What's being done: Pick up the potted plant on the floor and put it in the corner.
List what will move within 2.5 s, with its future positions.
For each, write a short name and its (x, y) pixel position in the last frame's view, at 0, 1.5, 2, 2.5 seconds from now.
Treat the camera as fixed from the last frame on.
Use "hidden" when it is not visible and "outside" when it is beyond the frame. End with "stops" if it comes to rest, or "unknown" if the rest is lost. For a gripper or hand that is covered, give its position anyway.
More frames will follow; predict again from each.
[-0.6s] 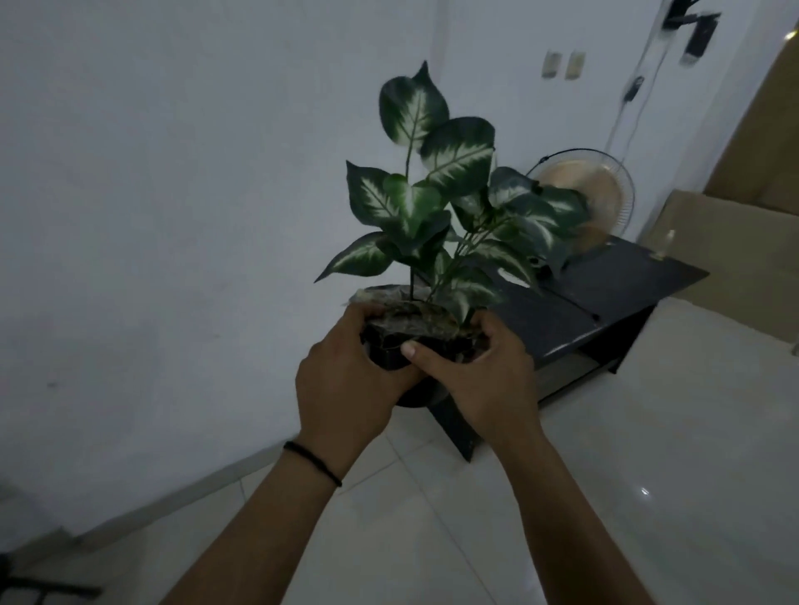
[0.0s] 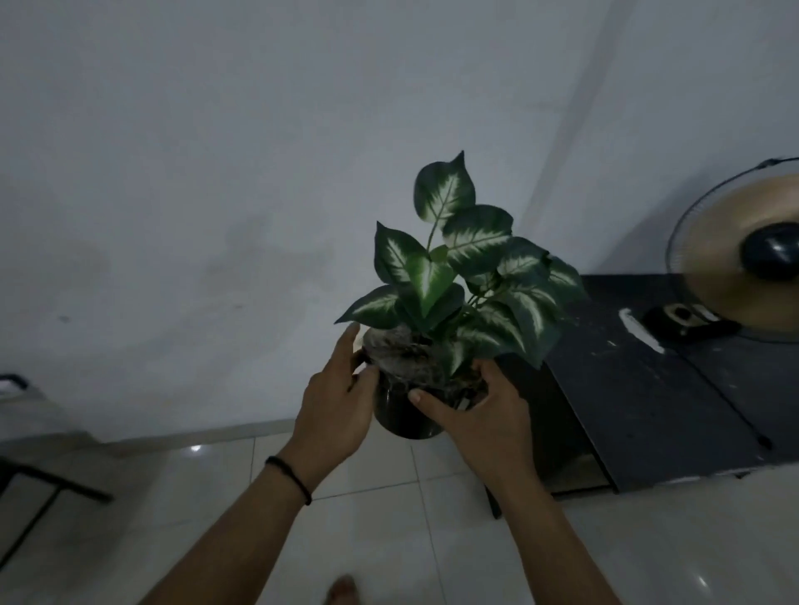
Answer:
potted plant with green variegated leaves: (443, 318) hidden hidden (442, 421)

